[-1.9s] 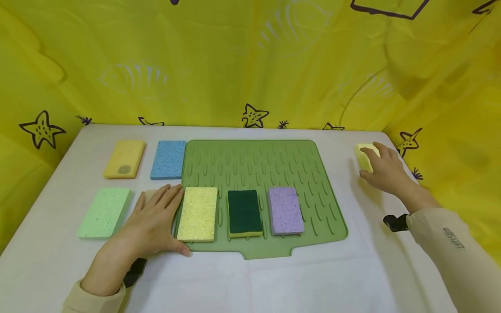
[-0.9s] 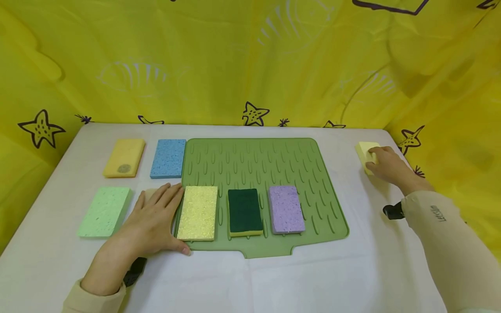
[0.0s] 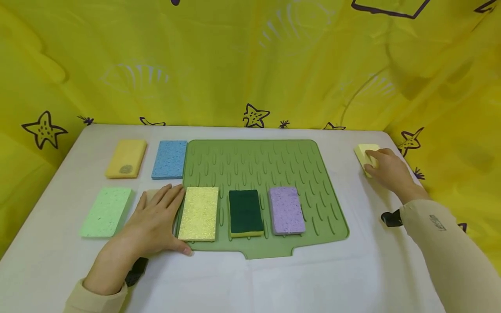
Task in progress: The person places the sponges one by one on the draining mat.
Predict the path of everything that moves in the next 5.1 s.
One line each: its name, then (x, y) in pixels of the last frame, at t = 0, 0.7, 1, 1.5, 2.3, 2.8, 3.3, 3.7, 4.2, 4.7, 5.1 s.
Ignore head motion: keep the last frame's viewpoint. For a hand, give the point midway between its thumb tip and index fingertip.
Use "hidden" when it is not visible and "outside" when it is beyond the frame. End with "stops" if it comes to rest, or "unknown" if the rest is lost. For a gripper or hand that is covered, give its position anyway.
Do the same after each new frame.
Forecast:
pale yellow sponge: (370, 158) (364, 159) (356, 160) (346, 166) (331, 184) (326, 195) (322, 202) stops
right hand: (370, 158) (364, 160) (358, 164) (349, 170) (335, 187) (329, 198) (320, 207) (321, 206) (332, 186) (331, 163) (325, 160)

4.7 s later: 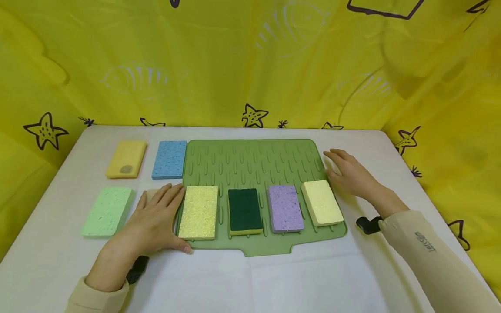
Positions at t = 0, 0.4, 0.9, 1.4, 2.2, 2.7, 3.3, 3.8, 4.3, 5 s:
beige sponge: (154, 210) (154, 210) (154, 210) (154, 210) (160, 212) (161, 209) (181, 189) (207, 178) (229, 167) (259, 162)

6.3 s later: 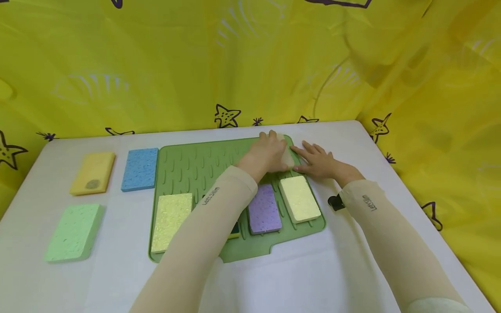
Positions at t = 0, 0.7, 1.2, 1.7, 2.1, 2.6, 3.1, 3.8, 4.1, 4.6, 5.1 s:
left hand: (289, 155) (291, 154) (293, 158) (293, 160) (295, 160) (280, 146) (252, 136) (190, 154) (169, 166) (155, 179) (123, 191)

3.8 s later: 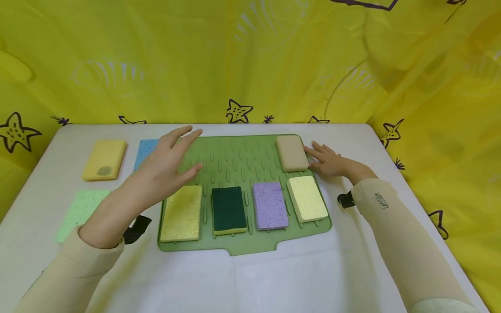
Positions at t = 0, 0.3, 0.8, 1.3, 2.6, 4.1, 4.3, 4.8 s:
mint green sponge: (85, 216) (85, 216) (85, 216) hidden (88, 216) (116, 201) (121, 198) (142, 189)
left hand: (204, 148) (183, 158) (168, 171) (136, 180) (106, 200) (132, 183) (138, 181) (157, 173)

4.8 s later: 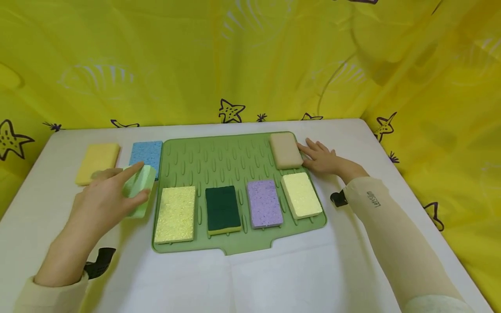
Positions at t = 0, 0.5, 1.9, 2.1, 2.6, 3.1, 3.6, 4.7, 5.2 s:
mint green sponge: (134, 191) (162, 180) (213, 163) (218, 162) (232, 161) (243, 159) (250, 158) (258, 156) (256, 157)
left hand: (149, 175) (174, 166) (230, 150) (234, 150) (249, 149) (258, 146) (265, 144) (269, 146) (256, 131)

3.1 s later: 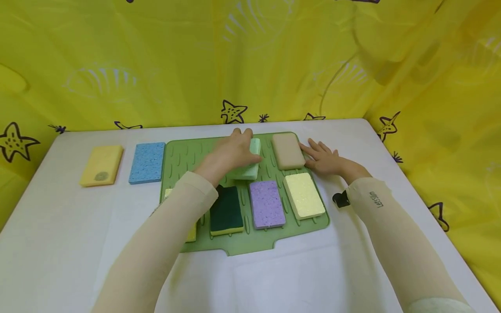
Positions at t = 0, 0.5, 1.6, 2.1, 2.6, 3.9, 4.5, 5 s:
mint green sponge: (245, 159) (252, 159) (260, 157) stops
left hand: (260, 146) (267, 145) (271, 147) (258, 132) (225, 131) (163, 151) (158, 155) (156, 156)

